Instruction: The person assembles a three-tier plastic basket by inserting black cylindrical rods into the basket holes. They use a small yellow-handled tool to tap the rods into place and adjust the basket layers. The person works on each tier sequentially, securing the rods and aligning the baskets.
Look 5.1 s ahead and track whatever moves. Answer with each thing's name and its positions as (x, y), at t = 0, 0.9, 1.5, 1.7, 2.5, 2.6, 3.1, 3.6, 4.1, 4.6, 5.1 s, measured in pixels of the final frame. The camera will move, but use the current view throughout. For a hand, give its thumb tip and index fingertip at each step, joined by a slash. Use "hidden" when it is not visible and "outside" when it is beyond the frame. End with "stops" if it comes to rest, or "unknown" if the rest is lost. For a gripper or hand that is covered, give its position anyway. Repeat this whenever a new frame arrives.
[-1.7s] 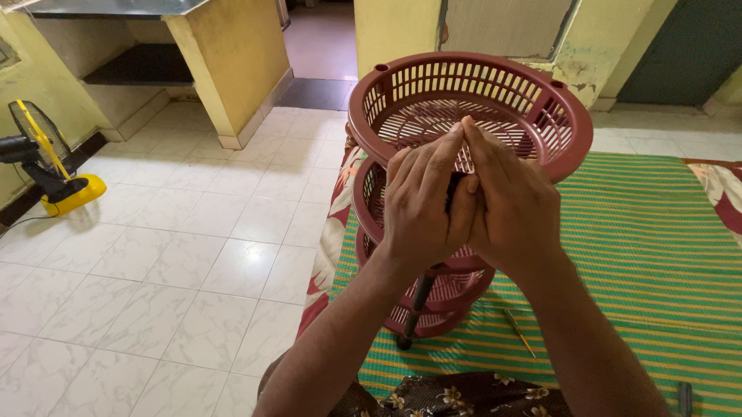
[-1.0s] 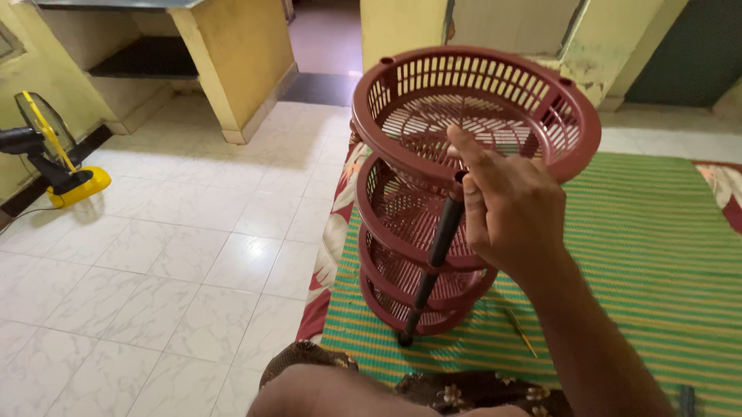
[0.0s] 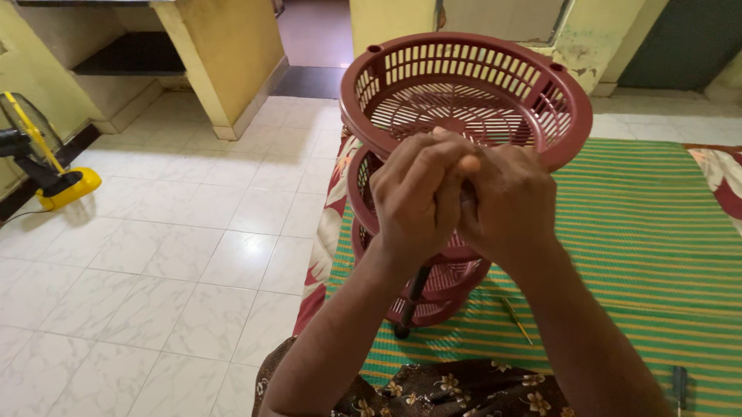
maroon tiered plastic basket rack: (452, 162) (441, 176) (441, 176) (441, 176) (441, 176) (441, 176) (441, 176) (438, 172) (441, 167) (441, 174) (439, 176)
yellow-handled screwdriver: (516, 319) (516, 319) (501, 302) (511, 295) (544, 323) (525, 317) (508, 265) (494, 252) (536, 249) (508, 236) (500, 217)
left hand: (466, 151)/(461, 148) (531, 257)/(509, 255) (501, 315)/(498, 305) (499, 309)/(494, 303) (508, 328)/(512, 320) (491, 327)/(491, 318) (432, 234)/(409, 216) (448, 208)/(421, 188) (448, 214)/(425, 188) stops
right hand: (455, 174)/(443, 133) (594, 215)/(611, 173) (501, 305)/(509, 300) (504, 289)/(508, 285) (563, 339)/(614, 330) (550, 345)/(567, 326) (504, 285)/(507, 238) (495, 274)/(509, 260) (568, 256)/(617, 241) (529, 253)/(583, 244) (512, 227)/(556, 200)

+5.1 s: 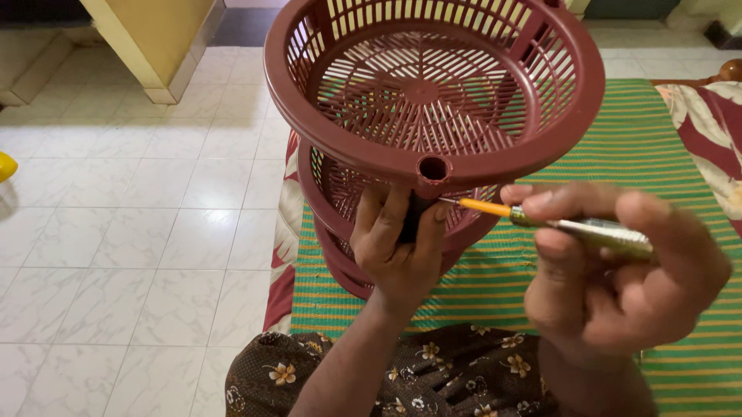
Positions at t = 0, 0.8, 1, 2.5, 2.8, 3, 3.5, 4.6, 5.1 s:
maroon tiered plastic basket rack: (423, 139) (428, 130) (425, 123) (423, 136) (421, 134) (420, 132) (421, 127) (405, 125) (412, 128)
yellow-handled screwdriver: (539, 220) (463, 277) (463, 270) (447, 269) (486, 269) (599, 299) (544, 249) (446, 262) (435, 267)
right hand: (551, 229)/(635, 191) (432, 302)/(456, 337) (449, 302)/(483, 323) (420, 300)/(438, 330) (491, 314)/(539, 339) (614, 310)/(650, 307) (574, 273)/(611, 256) (444, 302)/(452, 334) (412, 280)/(418, 321)

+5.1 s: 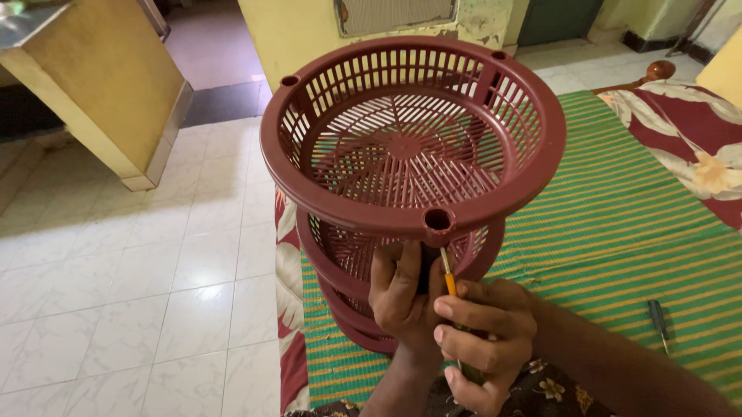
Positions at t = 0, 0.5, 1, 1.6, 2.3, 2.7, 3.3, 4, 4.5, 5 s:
yellow-handled screwdriver: (458, 310) (518, 324) (417, 358) (394, 293) (397, 285) (396, 288) (327, 363) (394, 327) (294, 291) (336, 370)
left hand: (438, 256)/(417, 232) (442, 257)/(417, 240) (414, 348)/(431, 326) (378, 317)/(388, 282) (378, 323)/(390, 272) (390, 306)/(393, 296) (360, 329)/(343, 353) (406, 309)/(382, 278) (335, 288)/(320, 249) (355, 330)/(321, 309)
right hand: (439, 327)/(455, 368) (496, 363)/(518, 394) (475, 410)/(463, 405) (396, 278)/(403, 285) (406, 273)/(411, 275) (391, 293)/(384, 277) (459, 268)/(451, 241) (497, 198)/(487, 172) (481, 286)/(503, 234) (557, 169)/(527, 143)

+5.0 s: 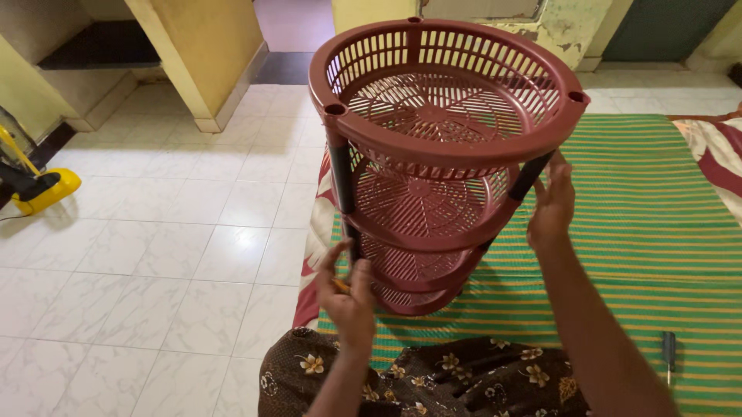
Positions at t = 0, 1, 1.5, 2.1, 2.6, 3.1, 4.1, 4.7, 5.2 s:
maroon tiered plastic basket rack: (435, 160) (448, 152) (437, 146) (452, 153) (457, 149) (451, 146) (449, 142) (449, 150) (447, 159)
yellow-handled screwdriver: (342, 286) (338, 202) (318, 224) (361, 222) (336, 178) (337, 212) (386, 209) (381, 209) (412, 184)
left hand: (364, 259)/(341, 238) (353, 192)/(355, 204) (333, 198)/(327, 188) (378, 208)/(374, 194) (345, 172)/(353, 176) (357, 202)/(363, 196) (379, 219)/(388, 190) (378, 219)/(391, 179) (395, 185)/(383, 202)
right hand: (571, 165)/(553, 140) (487, 244)/(516, 218) (484, 251)/(498, 225) (515, 194)/(516, 187) (460, 241)/(477, 234) (499, 210)/(509, 206) (411, 198)/(423, 192) (407, 211)/(416, 214) (409, 211)/(412, 216)

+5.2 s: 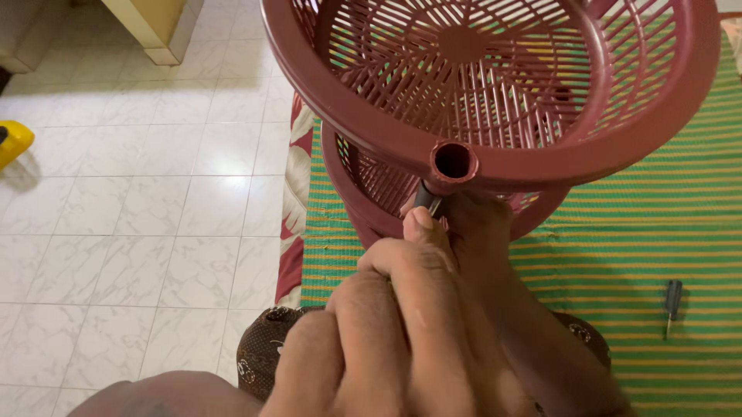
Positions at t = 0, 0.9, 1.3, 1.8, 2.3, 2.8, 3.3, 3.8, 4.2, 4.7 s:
maroon tiered plastic basket rack: (470, 122) (495, 110) (481, 107) (481, 107) (453, 99) (452, 106) (457, 105) (452, 103) (456, 104) (467, 114)
yellow-handled screwdriver: (429, 220) (427, 254) (420, 312) (580, 277) (529, 281) (537, 273) (528, 263) (495, 244) (490, 263) (496, 269)
left hand: (397, 225)/(376, 253) (421, 257)/(424, 233) (424, 324)/(415, 312) (447, 249)/(400, 227) (439, 207)/(400, 171) (444, 205)/(420, 178) (446, 210)/(437, 202) (440, 196)/(438, 194) (436, 199)/(433, 194) (444, 212)/(438, 202)
right hand: (414, 215)/(417, 213) (422, 220)/(432, 220) (451, 348)/(451, 288) (571, 291)/(559, 235) (548, 332)/(550, 264) (551, 326)/(551, 252) (543, 328)/(542, 246) (530, 314)/(525, 225) (505, 301)/(512, 243) (491, 273)/(497, 233)

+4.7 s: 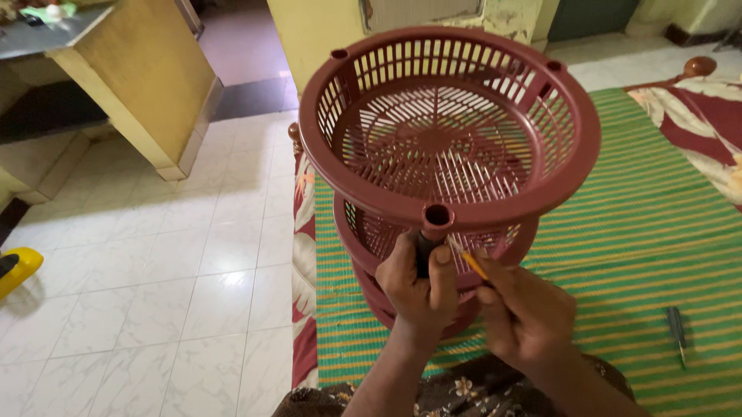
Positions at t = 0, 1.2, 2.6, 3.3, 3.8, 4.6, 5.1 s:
maroon tiered plastic basket rack: (443, 180) (449, 178) (452, 178) (458, 190) (458, 190) (453, 188) (452, 183)
yellow-handled screwdriver: (485, 276) (512, 254) (465, 268) (459, 304) (378, 307) (392, 282) (403, 265)
left hand: (441, 241)/(436, 239) (440, 242)/(434, 229) (433, 238)/(430, 239) (455, 326)/(445, 302) (389, 306)/(383, 283) (392, 295)/(392, 267) (389, 302)/(399, 259)
right hand: (483, 282)/(478, 249) (518, 276)/(511, 240) (463, 271)/(456, 246) (459, 318)/(466, 286) (456, 282)/(461, 235) (391, 271)/(406, 278) (391, 265)/(397, 272)

